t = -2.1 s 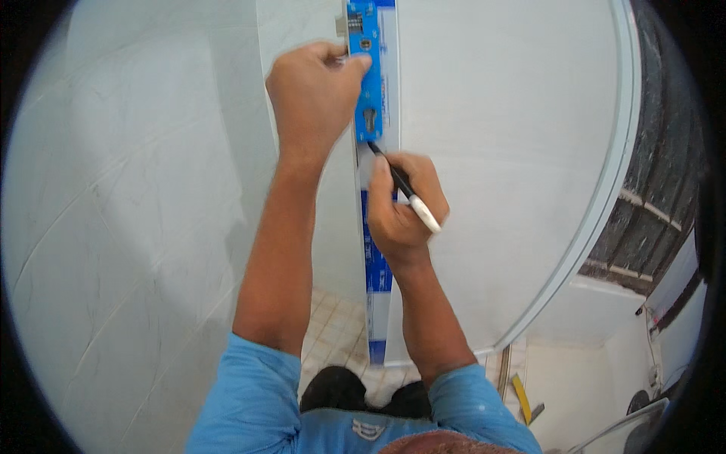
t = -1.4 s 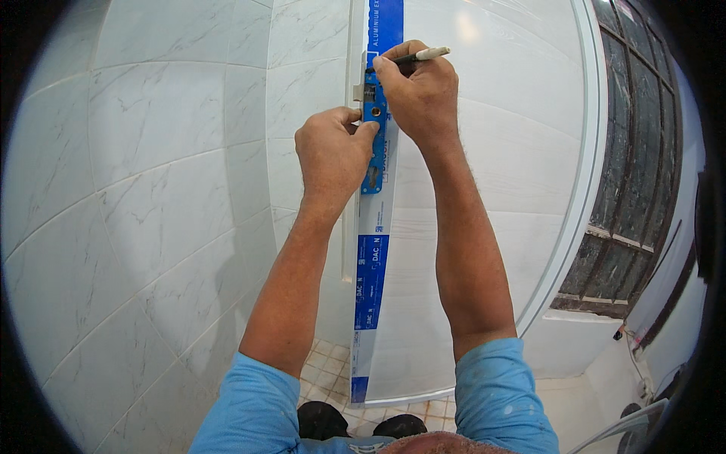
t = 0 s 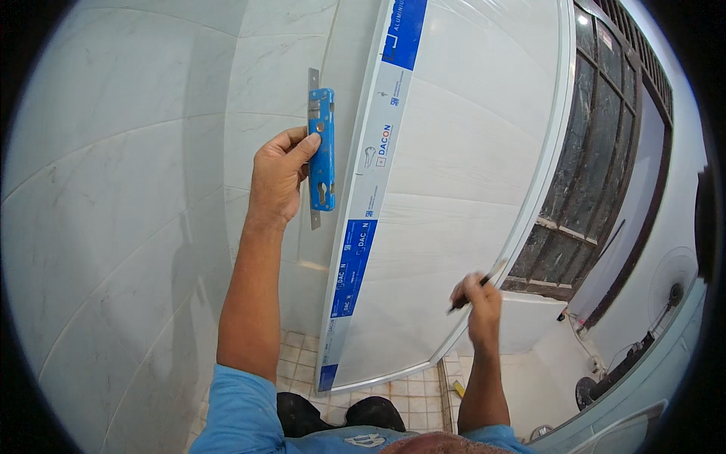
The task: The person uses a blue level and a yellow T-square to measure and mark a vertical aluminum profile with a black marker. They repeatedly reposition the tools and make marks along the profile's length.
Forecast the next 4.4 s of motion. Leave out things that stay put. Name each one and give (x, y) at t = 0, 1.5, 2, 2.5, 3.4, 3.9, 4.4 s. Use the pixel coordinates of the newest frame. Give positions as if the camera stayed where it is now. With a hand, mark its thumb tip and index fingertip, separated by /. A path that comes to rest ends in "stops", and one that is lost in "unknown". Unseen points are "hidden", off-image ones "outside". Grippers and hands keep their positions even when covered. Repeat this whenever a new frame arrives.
blue mortise lock body: (322, 150) (313, 203) (281, 237) (302, 335) (298, 302) (321, 265) (333, 275)
black marker with white cap: (476, 287) hidden hidden (406, 400) (377, 361) (388, 246) (409, 257)
left hand: (314, 137)/(318, 135) (303, 172)/(324, 180) (270, 214)/(291, 223) (287, 313)/(307, 324) (316, 293)/(309, 283) (352, 268)/(333, 259) (366, 289)/(346, 275)
right hand: (469, 276)/(460, 293) (408, 447)/(412, 448) (399, 452)/outside (397, 401)/(398, 407) (358, 359)/(354, 340) (371, 210)/(383, 203) (399, 216)/(404, 217)

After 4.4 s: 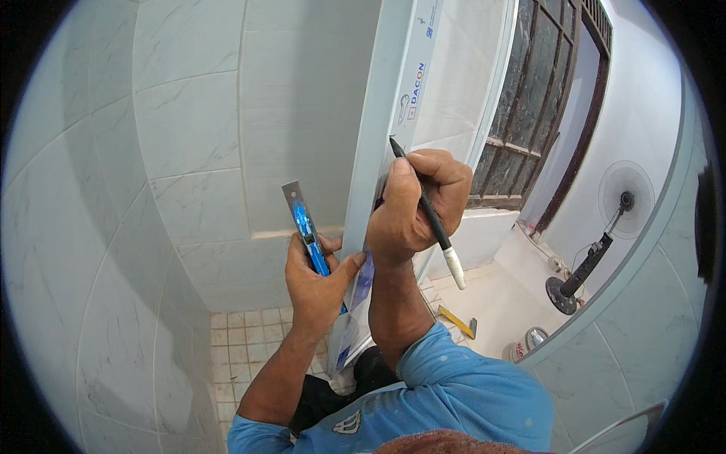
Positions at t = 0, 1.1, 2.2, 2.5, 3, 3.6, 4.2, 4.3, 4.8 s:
blue mortise lock body: (314, 250) (326, 262) (400, 116) (430, 84) (429, 69) (449, 68) (452, 59) (450, 60) (446, 58)
black marker with white cap: (428, 211) (423, 236) (466, 254) (461, 255) (451, 250) (459, 253) (455, 252) (452, 251) (449, 250)
white aluminum door: (431, 136) (444, 141) (464, 153) (464, 152) (468, 146) (469, 167) (481, 154) (477, 150) (481, 156)
left hand: (359, 253)/(330, 245) (366, 265)/(343, 259) (414, 77)/(382, 76) (454, 39)/(422, 34) (449, 16)/(427, 27) (460, 8)/(442, 20) (471, 10)/(443, 25) (469, 7)/(445, 23) (468, 9)/(438, 19)
right hand: (401, 164)/(409, 165) (406, 173)/(418, 170) (428, 210)/(455, 207) (423, 209)/(447, 212) (415, 205)/(442, 209) (422, 204)/(447, 211) (422, 204)/(448, 212) (420, 203)/(446, 209) (418, 201)/(444, 207)

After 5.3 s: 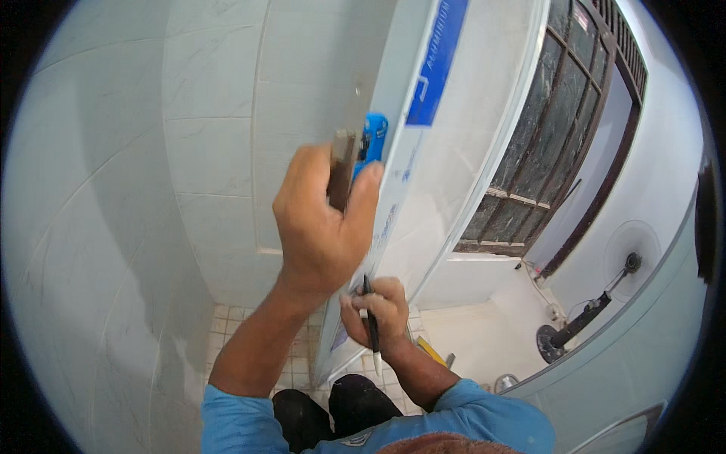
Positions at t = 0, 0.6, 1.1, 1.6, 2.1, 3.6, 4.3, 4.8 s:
blue mortise lock body: (363, 159) (377, 222) (409, 258) (446, 275) (455, 286) (366, 205) (406, 236) (405, 241)
black marker with white cap: (372, 322) (529, 292) (568, 343) (584, 313) (591, 294) (476, 360) (650, 257) (534, 60)
white aluminum door: (431, 187) (458, 168) (465, 208) (418, 258) stops
left hand: (372, 174)/(352, 172) (383, 234)/(367, 213) (406, 269)/(401, 245) (436, 288)/(432, 259) (447, 299)/(442, 271) (393, 229)/(369, 225) (421, 236)/(403, 236) (425, 200)/(399, 217)
right hand: (345, 302)/(357, 301) (474, 283)/(467, 254) (514, 332)/(512, 285) (548, 325)/(549, 286) (547, 297)/(557, 243) (456, 314)/(497, 272) (628, 248)/(632, 203) (534, 17)/(519, 49)

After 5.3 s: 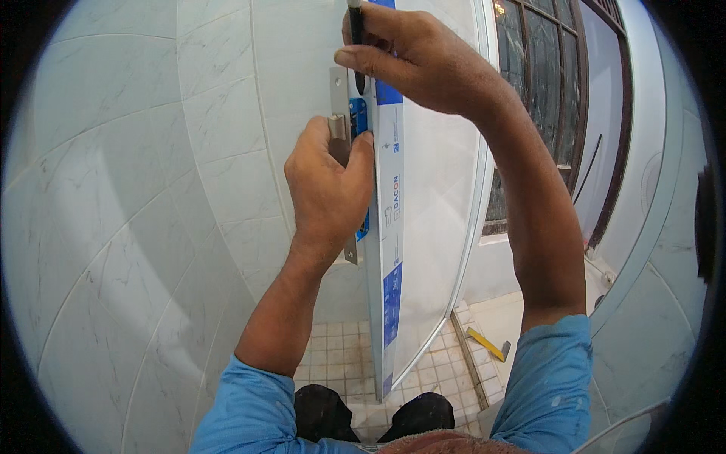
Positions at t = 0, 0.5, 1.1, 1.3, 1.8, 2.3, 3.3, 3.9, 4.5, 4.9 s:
blue mortise lock body: (357, 166) (361, 165) (362, 198) (372, 200) (386, 201) (395, 199) (319, 293) (344, 311) (386, 213) (385, 178)
black marker with white cap: (356, 40) (363, 33) (502, 210) (397, 292) (402, 295) (405, 293) (500, 355) (461, 385) (395, 295) (377, 238)
left hand: (363, 134)/(351, 150) (364, 137)/(352, 152) (357, 126)/(348, 141) (366, 116)/(354, 125) (381, 109)/(367, 110) (387, 103)/(373, 108) (317, 271)/(316, 280) (341, 308)/(343, 308) (330, 197)/(332, 138) (388, 170)/(386, 122)
right hand: (342, 48)/(362, 51) (350, 68)/(356, 59) (463, 191)/(472, 180) (386, 262)/(394, 258) (391, 263)/(396, 266) (395, 259)/(401, 263) (498, 342)/(495, 340) (443, 381)/(445, 378) (359, 281)/(389, 272) (367, 233)/(395, 241)

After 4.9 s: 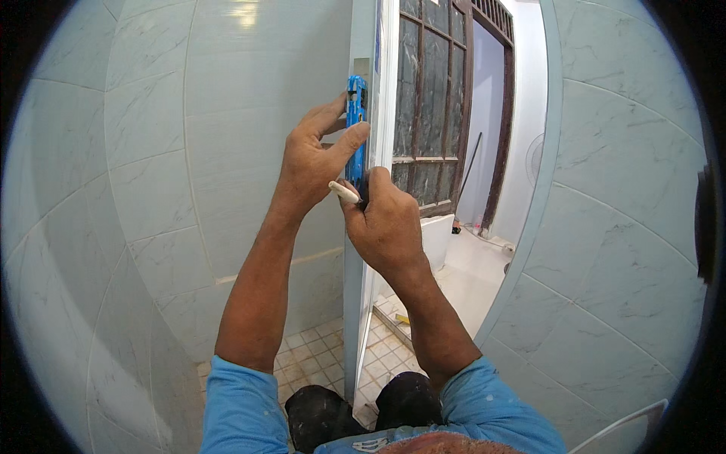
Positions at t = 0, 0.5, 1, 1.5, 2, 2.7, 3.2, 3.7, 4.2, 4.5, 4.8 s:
blue mortise lock body: (356, 138) (375, 133) (390, 132) (408, 132) (414, 134) (417, 149) (420, 148) (422, 148) (424, 158) (414, 133) (413, 133)
black marker with white cap: (349, 194) (361, 192) (373, 191) (393, 195) (398, 196) (431, 225) (434, 233) (449, 229) (455, 221) (435, 229) (432, 230)
left hand: (365, 128)/(352, 98) (388, 134)/(368, 102) (400, 139)/(384, 101) (417, 141)/(399, 105) (423, 142)/(404, 105) (427, 132)/(411, 104) (435, 128)/(422, 105) (437, 122)/(421, 106) (434, 120)/(421, 101) (422, 127)/(405, 96) (424, 130)/(406, 101)
right hand: (340, 190)/(365, 194) (361, 183)/(380, 189) (374, 187)/(392, 193) (390, 191)/(409, 195) (393, 191)/(412, 193) (403, 211)/(418, 198) (406, 201)/(422, 184) (409, 198)/(422, 176) (411, 196)/(423, 172) (404, 200)/(416, 175) (405, 202)/(417, 178)

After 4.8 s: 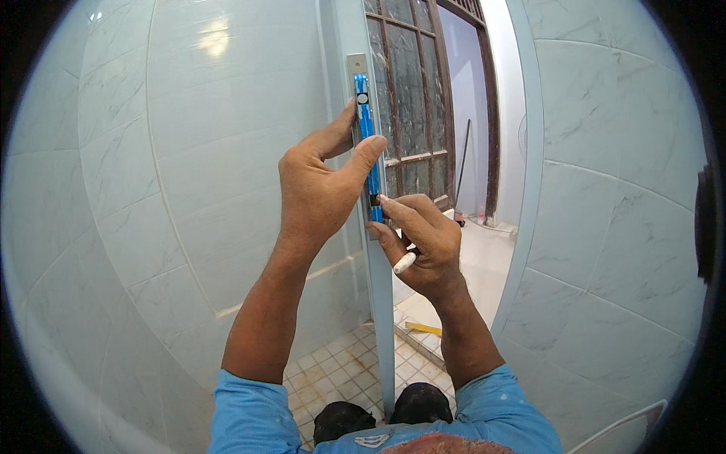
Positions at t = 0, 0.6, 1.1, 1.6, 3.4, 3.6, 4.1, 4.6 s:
black marker with white cap: (408, 258) (411, 262) (419, 252) (428, 250) (425, 250) (424, 250) (425, 249) (484, 203)
right hand: (373, 229)/(383, 201) (372, 230)/(383, 201) (374, 227)/(382, 195) (384, 223)/(383, 193) (380, 238)/(381, 200) (378, 238)/(381, 199) (377, 237)/(381, 197) (488, 202)/(464, 162)

